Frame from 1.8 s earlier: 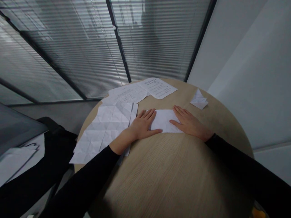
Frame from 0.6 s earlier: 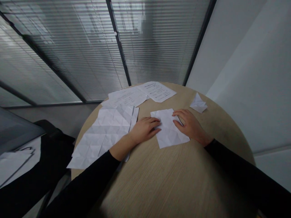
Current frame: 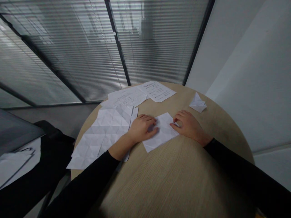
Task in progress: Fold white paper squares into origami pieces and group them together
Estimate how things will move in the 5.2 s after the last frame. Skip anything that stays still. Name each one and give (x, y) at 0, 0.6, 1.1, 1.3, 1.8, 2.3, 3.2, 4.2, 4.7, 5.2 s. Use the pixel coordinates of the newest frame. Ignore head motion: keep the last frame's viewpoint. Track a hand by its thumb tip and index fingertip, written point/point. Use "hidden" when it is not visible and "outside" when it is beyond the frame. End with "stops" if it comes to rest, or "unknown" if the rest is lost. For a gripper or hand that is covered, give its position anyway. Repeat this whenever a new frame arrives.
white paper sheet being folded: (161, 131) (164, 129) (164, 128) (163, 128) (164, 128) (168, 135) (166, 132) (161, 120) (162, 120) (161, 123)
left hand: (158, 129)/(157, 127) (161, 136)/(162, 124) (158, 128)/(158, 123) (157, 128)/(157, 122) (161, 130)/(152, 113) (163, 137)/(157, 121) (154, 119)/(154, 118) (159, 128)/(157, 127) (153, 120)/(151, 114) (159, 128)/(156, 121)
right hand: (171, 124)/(174, 123) (169, 126)/(168, 116) (169, 127)/(168, 117) (168, 127)/(168, 117) (168, 128)/(167, 116) (166, 125)/(164, 115) (169, 117)/(170, 118) (172, 125)/(171, 126) (171, 120)/(172, 112) (163, 133)/(160, 119)

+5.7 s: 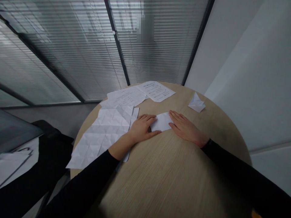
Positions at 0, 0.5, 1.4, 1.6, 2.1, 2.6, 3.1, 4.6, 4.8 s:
left hand: (161, 133)/(159, 121) (157, 128)/(159, 121) (159, 131)/(156, 116) (159, 131)/(156, 116) (159, 131)/(156, 116) (158, 129)/(155, 115) (155, 126)/(155, 115) (161, 140)/(163, 129) (161, 141)/(164, 129)
right hand: (170, 124)/(167, 113) (170, 124)/(168, 116) (166, 125)/(166, 114) (166, 125)/(166, 114) (166, 126)/(166, 114) (166, 126)/(165, 113) (166, 126)/(166, 112) (171, 118)/(168, 115) (169, 124)/(161, 120)

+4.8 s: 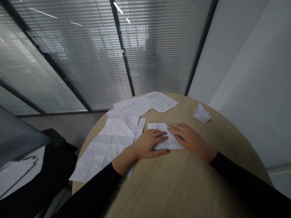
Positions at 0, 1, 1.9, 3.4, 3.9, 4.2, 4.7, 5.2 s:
white paper sheet being folded: (168, 137) (164, 137) (168, 142) (166, 144) (162, 137) (163, 136) (166, 137) (168, 141)
left hand: (167, 153)/(170, 139) (157, 134)/(152, 121) (158, 136)/(162, 134) (163, 142)/(166, 140) (163, 142)/(161, 132) (161, 140)/(158, 132) (161, 139)/(161, 132) (162, 140)/(165, 132)
right hand: (175, 134)/(166, 130) (175, 139)/(165, 134) (176, 139)/(167, 138) (176, 144)/(168, 137) (175, 142)/(171, 140) (175, 143)/(172, 144) (175, 143)/(171, 144) (174, 136)/(171, 125)

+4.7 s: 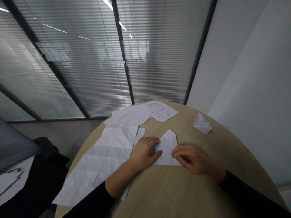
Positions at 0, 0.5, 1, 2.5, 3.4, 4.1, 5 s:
white paper sheet being folded: (167, 150) (169, 154) (169, 154) (168, 153) (170, 154) (174, 141) (168, 143)
left hand: (161, 152)/(161, 144) (162, 153)/(165, 144) (161, 153)/(164, 153) (151, 151)/(159, 150) (162, 154)/(158, 139) (155, 142)/(157, 141) (157, 146)/(159, 143)
right hand: (176, 157)/(172, 159) (175, 148)/(172, 136) (178, 149)/(176, 150) (177, 151)/(174, 142) (178, 152)/(173, 138) (190, 141)/(182, 140) (181, 144)/(177, 142)

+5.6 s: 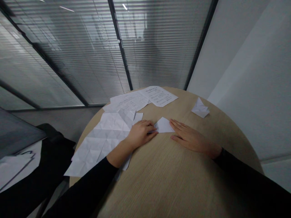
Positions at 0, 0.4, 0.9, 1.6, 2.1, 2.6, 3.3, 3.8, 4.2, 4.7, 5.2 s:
left hand: (157, 133)/(156, 132) (157, 131)/(154, 132) (158, 128)/(153, 122) (158, 128)/(152, 132) (153, 126)/(151, 129) (156, 129)/(153, 133) (159, 131)/(153, 134) (159, 130)/(152, 132) (155, 131)/(153, 126) (153, 131)/(154, 128) (157, 129)/(152, 127)
right hand: (172, 137)/(168, 122) (170, 133)/(167, 120) (167, 125)/(164, 127) (166, 124)/(165, 124) (172, 123)/(170, 122) (159, 137)/(157, 130) (165, 129)/(163, 127) (168, 128)/(163, 125) (173, 131)/(165, 124) (176, 136)/(167, 127) (177, 133)/(169, 127)

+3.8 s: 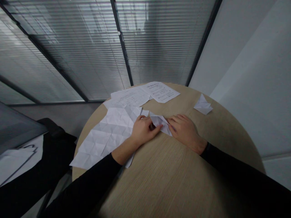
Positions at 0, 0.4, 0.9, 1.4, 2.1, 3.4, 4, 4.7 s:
white paper sheet being folded: (163, 125) (164, 124) (166, 126) (167, 126) (167, 126) (172, 126) (170, 127) (173, 126)
left hand: (161, 126)/(154, 128) (157, 127)/(155, 122) (155, 127)/(155, 124) (158, 125)/(154, 123) (158, 129)/(156, 127) (159, 129)/(157, 129) (161, 129)/(159, 127) (166, 137)/(163, 134)
right hand: (169, 124)/(164, 121) (175, 128)/(166, 120) (178, 132)/(168, 123) (179, 130)/(171, 123) (178, 128)/(173, 119) (173, 126)/(165, 118) (169, 126)/(168, 126) (170, 137)/(171, 137)

